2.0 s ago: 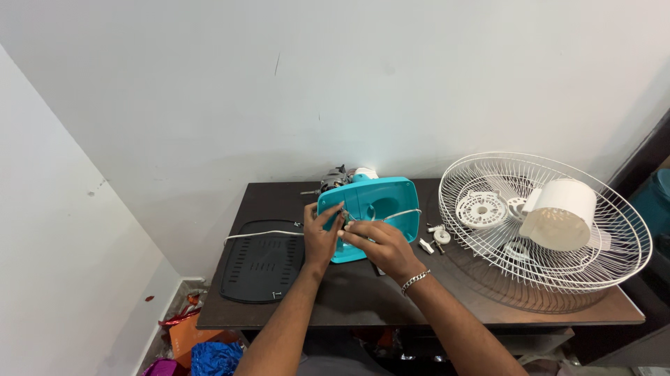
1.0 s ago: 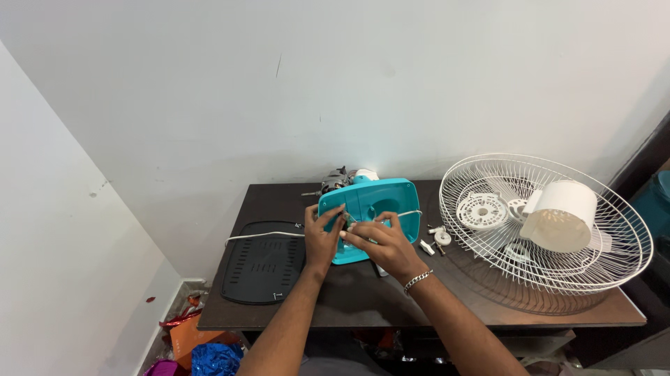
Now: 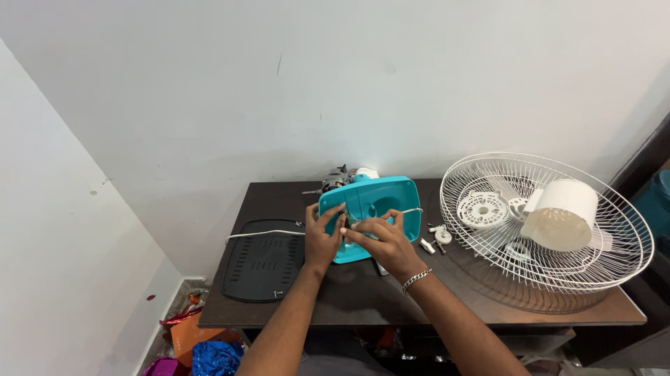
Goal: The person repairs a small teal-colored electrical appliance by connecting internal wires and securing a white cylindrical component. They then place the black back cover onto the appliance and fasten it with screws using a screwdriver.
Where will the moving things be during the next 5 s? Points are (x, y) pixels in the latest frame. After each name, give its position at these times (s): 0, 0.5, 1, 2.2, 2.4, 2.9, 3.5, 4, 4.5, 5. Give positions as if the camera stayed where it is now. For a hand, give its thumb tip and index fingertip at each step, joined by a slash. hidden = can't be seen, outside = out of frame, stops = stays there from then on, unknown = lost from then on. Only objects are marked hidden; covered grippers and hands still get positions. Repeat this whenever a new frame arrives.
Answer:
green-handled screwdriver: (354, 225) (356, 224) (352, 224) (353, 220) (352, 219) (347, 223) (354, 230) (355, 242) (354, 255) (360, 256)
left hand: (344, 218)/(343, 206) (344, 217)/(343, 205) (345, 217)/(344, 205) (347, 215)/(345, 204) (346, 217)/(344, 204) (348, 221)/(344, 204) (350, 215)/(348, 203) (307, 243)/(296, 234) (277, 300)/(276, 293) (276, 289)/(277, 286)
right hand: (356, 241)/(344, 232) (359, 241)/(348, 231) (354, 243)/(341, 234) (349, 235)/(357, 229) (352, 234)/(343, 225) (343, 240)/(339, 236) (347, 241)/(349, 231) (343, 250)/(347, 242) (346, 262)/(347, 257) (355, 263)/(353, 258)

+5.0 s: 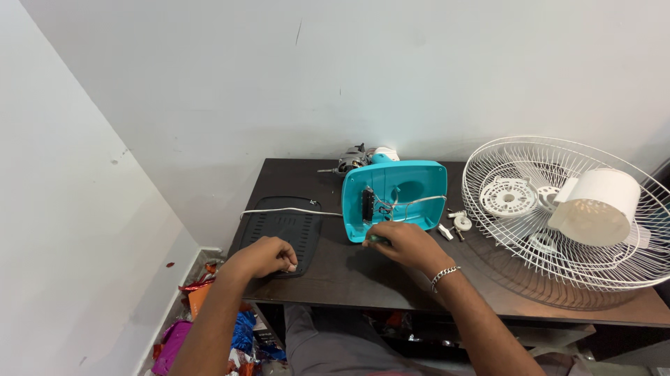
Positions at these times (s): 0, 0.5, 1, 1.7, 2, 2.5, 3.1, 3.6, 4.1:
green-handled screwdriver: (377, 239) (380, 235) (396, 230) (390, 224) (379, 226) (378, 223) (376, 221) stops
left hand: (291, 267)/(292, 264) (317, 233)/(315, 230) (376, 229)/(377, 224) (358, 222)/(352, 212) (358, 220)/(354, 215) stops
right hand: (372, 246)/(370, 241) (368, 245)/(364, 237) (382, 232)/(377, 226) (376, 229)/(375, 224) (371, 230)/(373, 225) stops

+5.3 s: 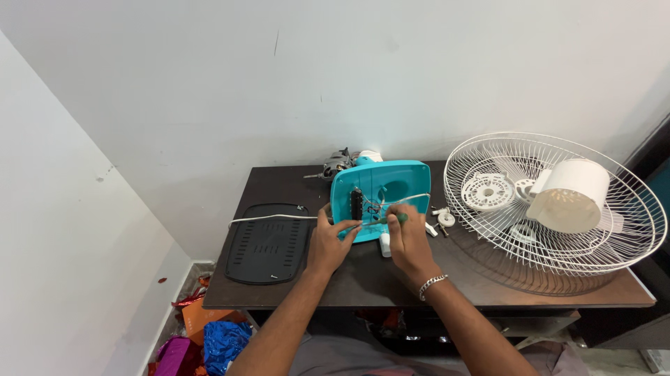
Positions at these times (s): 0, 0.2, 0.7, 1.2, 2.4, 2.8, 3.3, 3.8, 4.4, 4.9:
green-handled screwdriver: (394, 218) (382, 236) (378, 248) (378, 249) (364, 237) stops
right hand: (392, 216)/(388, 214) (375, 238)/(384, 229) (371, 250)/(375, 243) (368, 250)/(372, 240) (372, 257)/(358, 244) (366, 257)/(356, 246) (371, 262)/(363, 253) (372, 263)/(357, 255) (374, 271)/(361, 256) (375, 265)/(361, 252)

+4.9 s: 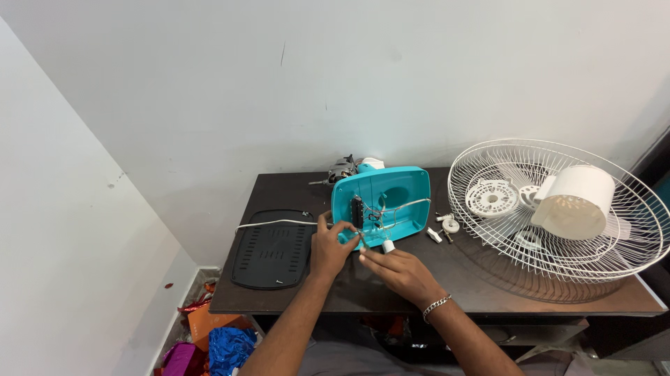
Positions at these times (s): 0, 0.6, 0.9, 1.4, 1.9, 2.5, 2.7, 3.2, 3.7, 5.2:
green-handled screwdriver: (364, 245) (365, 247) (366, 245) (368, 244) (365, 244) (365, 245) (365, 246) (372, 257) (377, 250) (377, 247)
right hand: (377, 269)/(363, 256) (377, 271)/(359, 259) (378, 266)/(362, 254) (380, 266)/(365, 256) (378, 266)/(362, 256) (373, 265)/(361, 254) (374, 268)/(360, 250) (368, 262)/(373, 256) (376, 257)/(389, 254) (375, 249)/(388, 251)

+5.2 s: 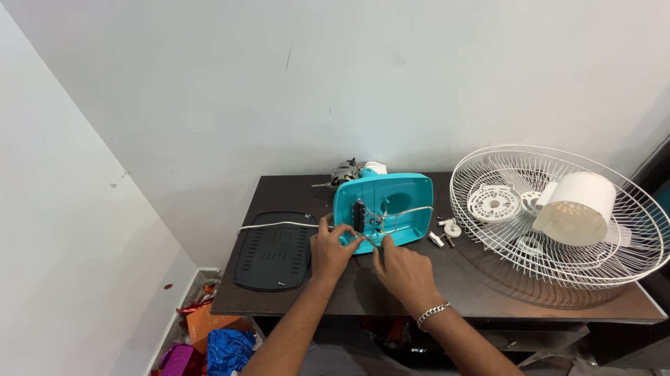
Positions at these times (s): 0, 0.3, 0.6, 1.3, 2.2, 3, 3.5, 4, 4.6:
green-handled screwdriver: (378, 250) (375, 251) (372, 250) (369, 246) (371, 242) (372, 242) (370, 240) (374, 239) (369, 238)
right hand: (375, 252)/(388, 253) (371, 253)/(384, 255) (369, 253)/(381, 254) (369, 251)/(382, 251) (372, 248)/(382, 244) (374, 241)/(374, 245) (377, 252)/(380, 249) stops

